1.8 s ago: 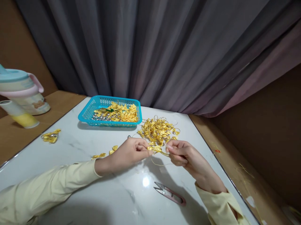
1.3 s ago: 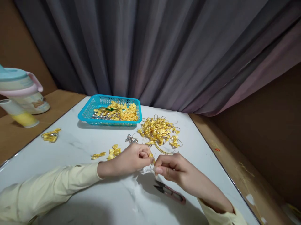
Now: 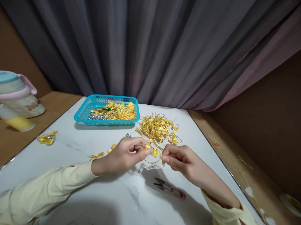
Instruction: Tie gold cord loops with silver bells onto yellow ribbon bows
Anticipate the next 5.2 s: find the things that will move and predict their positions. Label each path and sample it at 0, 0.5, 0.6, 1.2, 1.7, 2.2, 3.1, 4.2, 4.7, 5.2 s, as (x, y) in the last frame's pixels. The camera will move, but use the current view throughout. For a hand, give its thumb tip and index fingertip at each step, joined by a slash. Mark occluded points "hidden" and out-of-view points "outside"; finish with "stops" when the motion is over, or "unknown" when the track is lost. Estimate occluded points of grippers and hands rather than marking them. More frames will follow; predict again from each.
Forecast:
yellow ribbon bow with gold loop and bell: (152, 150) (148, 142) (148, 141) (150, 145) (151, 145) (152, 145) (151, 145) (158, 164) (158, 163) (161, 176)
needle with thin thread: (159, 158) (154, 154) (155, 154) hidden hidden hidden hidden (157, 147) (158, 149) (183, 124)
left hand: (150, 150)/(145, 156) (149, 143)/(145, 149) (148, 143)/(145, 149) (150, 148)/(145, 154) (150, 148)/(146, 154) (153, 147)/(148, 153) (152, 147)/(147, 155) (157, 166)/(148, 171) (157, 163)/(146, 169) (159, 180)/(152, 186)
right hand: (160, 156)/(167, 166) (168, 167)/(157, 161) (168, 171)/(154, 152) (153, 159)/(150, 165) (151, 159)/(148, 164) (152, 159)/(146, 164) (152, 154)/(154, 162) (160, 150)/(164, 140) (157, 153)/(162, 136) (185, 124)/(196, 116)

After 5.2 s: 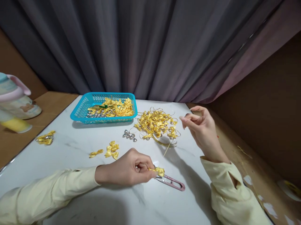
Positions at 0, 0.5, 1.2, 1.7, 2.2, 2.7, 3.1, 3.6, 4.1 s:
yellow ribbon bow with gold loop and bell: (158, 171) (155, 178) (157, 176) (156, 173) (157, 169) (155, 164) stops
needle with thin thread: (180, 119) (189, 116) (165, 133) hidden hidden hidden hidden hidden hidden
left hand: (156, 175)/(149, 180) (149, 185)/(148, 188) (154, 180)/(147, 185) (155, 178)/(150, 181) (155, 162)/(152, 172) (155, 157)/(150, 168) (156, 155)/(151, 166) (156, 162)/(150, 169) (156, 161)/(150, 167)
right hand: (182, 119)/(193, 111) (190, 116)/(201, 110) (170, 136)/(168, 135) (158, 177)/(162, 169) (160, 163)/(166, 175) (161, 164)/(169, 175) (160, 163)/(167, 173) (169, 166)/(171, 176) (170, 164)/(174, 171)

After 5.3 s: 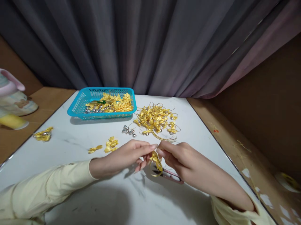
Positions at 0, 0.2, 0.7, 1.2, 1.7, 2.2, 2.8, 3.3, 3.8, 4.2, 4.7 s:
yellow ribbon bow with gold loop and bell: (156, 159) (154, 157) (155, 167) (148, 153) (146, 146) (145, 140) stops
pink-handled thread snips: (169, 176) (169, 176) (169, 176) (165, 174) (183, 167) (157, 147) (156, 145) (156, 144) (157, 145) (158, 147) (156, 144)
left hand: (158, 145)/(153, 160) (156, 143)/(152, 151) (160, 157)/(161, 162) (154, 143)/(156, 153) (151, 136)/(155, 143) (148, 133)/(151, 135) stops
right hand: (162, 154)/(165, 163) (159, 153)/(166, 163) (160, 147)/(159, 153) (171, 176)/(167, 175) (184, 163)/(183, 173) (153, 147)/(157, 154) (152, 144)/(156, 153) (152, 144)/(159, 153) (153, 146)/(159, 155) (156, 148)/(159, 154) (155, 144)/(159, 155)

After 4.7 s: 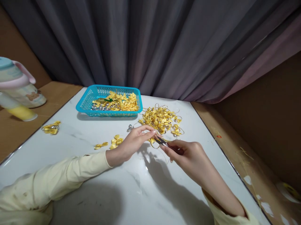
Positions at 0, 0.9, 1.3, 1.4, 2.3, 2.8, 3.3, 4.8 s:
yellow ribbon bow with gold loop and bell: (151, 141) (152, 144) (151, 143) (151, 143) (147, 152) (147, 152) (145, 148) (145, 148)
pink-handled thread snips: (166, 145) (162, 144) (161, 143) (161, 143) (169, 144) (173, 157) hidden hidden
left hand: (157, 131)/(159, 135) (159, 135)/(159, 138) (159, 135)/(158, 139) (159, 135)/(158, 138) (154, 131)/(153, 136) (139, 136)/(141, 137) (138, 152)/(146, 145) (147, 155)/(149, 151)
right hand: (163, 145)/(167, 156) (160, 144)/(159, 149) (160, 143)/(158, 145) (159, 143)/(159, 145) (168, 145)/(170, 152) (174, 159)/(175, 160) (148, 149)/(148, 153) (151, 142)/(153, 146)

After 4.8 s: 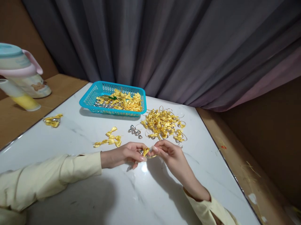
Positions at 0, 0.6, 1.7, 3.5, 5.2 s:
yellow ribbon bow with gold loop and bell: (145, 153) (143, 154) (140, 147) hidden hidden
left hand: (147, 160)/(149, 156) (144, 158)/(146, 160) (140, 150)/(142, 148) unknown
right hand: (153, 146)/(154, 150) (155, 147)/(159, 158) (149, 153)/(149, 152) (68, 202)/(87, 180) unknown

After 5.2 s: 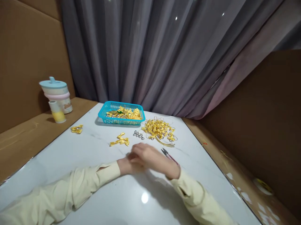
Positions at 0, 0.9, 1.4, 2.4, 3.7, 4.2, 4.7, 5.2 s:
needle with thin thread: hidden hidden (152, 137) (152, 132) (152, 130) (153, 135) stops

